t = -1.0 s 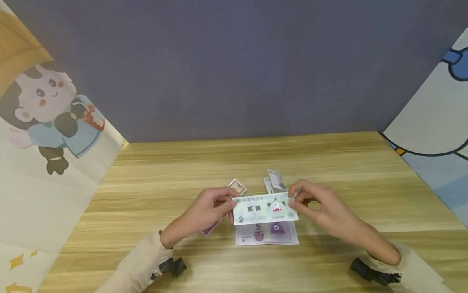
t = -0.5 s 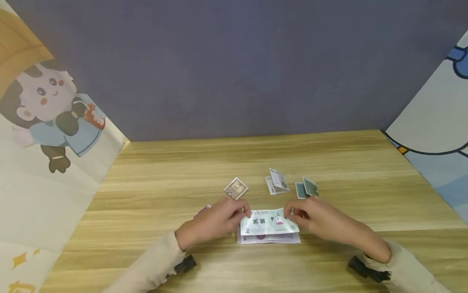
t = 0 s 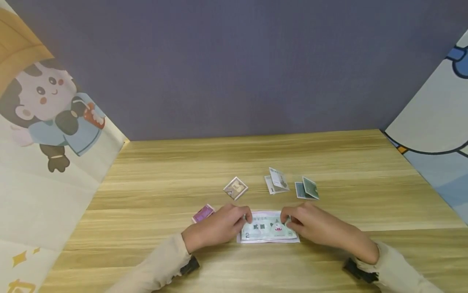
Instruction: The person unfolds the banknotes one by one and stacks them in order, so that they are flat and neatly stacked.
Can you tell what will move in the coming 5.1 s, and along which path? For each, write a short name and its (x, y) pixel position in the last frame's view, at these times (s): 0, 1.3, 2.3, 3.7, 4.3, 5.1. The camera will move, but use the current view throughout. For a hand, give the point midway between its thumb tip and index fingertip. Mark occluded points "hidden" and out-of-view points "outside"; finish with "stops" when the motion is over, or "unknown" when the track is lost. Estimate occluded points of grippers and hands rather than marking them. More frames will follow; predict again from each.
white 1-yuan play banknote: (276, 181) (276, 181) (276, 181) (270, 183) (262, 174) (259, 183)
left hand: (250, 223) (251, 225) (250, 188) (259, 183) (253, 181) (252, 186)
right hand: (286, 226) (282, 224) (287, 172) (271, 179) (276, 162) (263, 169)

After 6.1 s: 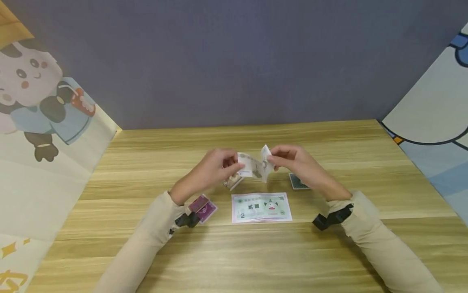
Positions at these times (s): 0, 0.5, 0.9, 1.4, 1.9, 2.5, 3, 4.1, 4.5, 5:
white 1-yuan play banknote: (255, 165) (252, 184) (255, 195) (258, 213) (257, 216) (257, 218) (256, 219) (254, 226) (257, 234) (257, 234)
left hand: (242, 170) (231, 187) (230, 200) (238, 214) (238, 216) (243, 215) (244, 215) (240, 207) (210, 185) (195, 204)
right hand: (269, 160) (279, 175) (285, 193) (284, 208) (282, 210) (278, 208) (274, 216) (274, 214) (259, 213) (208, 199)

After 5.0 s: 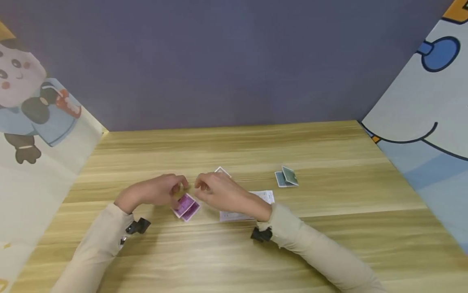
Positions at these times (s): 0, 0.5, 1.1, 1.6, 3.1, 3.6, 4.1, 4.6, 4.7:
magenta play banknote: (186, 208) (185, 213) (190, 188) (202, 175) (235, 207) (240, 194) (241, 187) (246, 196) (246, 199)
left hand: (185, 199) (186, 207) (187, 191) (198, 180) (238, 198) (229, 190) (215, 190) (223, 198) (224, 201)
right hand: (197, 193) (190, 207) (197, 188) (212, 171) (236, 193) (251, 183) (267, 185) (267, 193) (266, 196)

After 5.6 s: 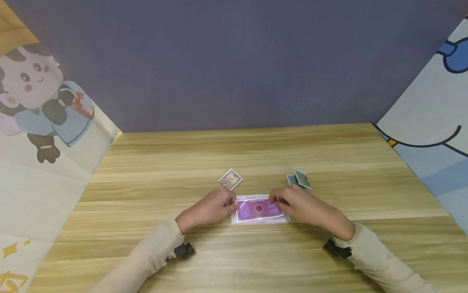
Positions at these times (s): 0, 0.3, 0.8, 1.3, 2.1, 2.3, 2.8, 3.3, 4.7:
dark green play banknote: (299, 179) (299, 179) (299, 179) (299, 179) (301, 182) (300, 183) (303, 185) (299, 186) (268, 186)
left hand: (237, 211) (238, 210) (236, 210) (237, 210) (238, 210) (238, 210) (239, 210) (240, 210) (251, 197)
right hand: (276, 205) (275, 206) (275, 206) (276, 205) (303, 173) (302, 179) (306, 184) (300, 180) (268, 175)

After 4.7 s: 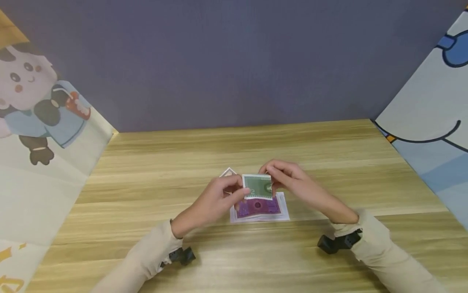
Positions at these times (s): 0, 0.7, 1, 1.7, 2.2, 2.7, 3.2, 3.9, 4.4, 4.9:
dark green play banknote: (257, 186) (252, 199) (252, 198) (256, 185) (256, 191) (257, 204) stops
left hand: (248, 196) (243, 204) (240, 201) (235, 196) (234, 204) (236, 215) (237, 214) stops
right hand: (265, 173) (250, 188) (255, 188) (271, 177) (274, 188) (272, 201) (271, 201) (271, 199) stops

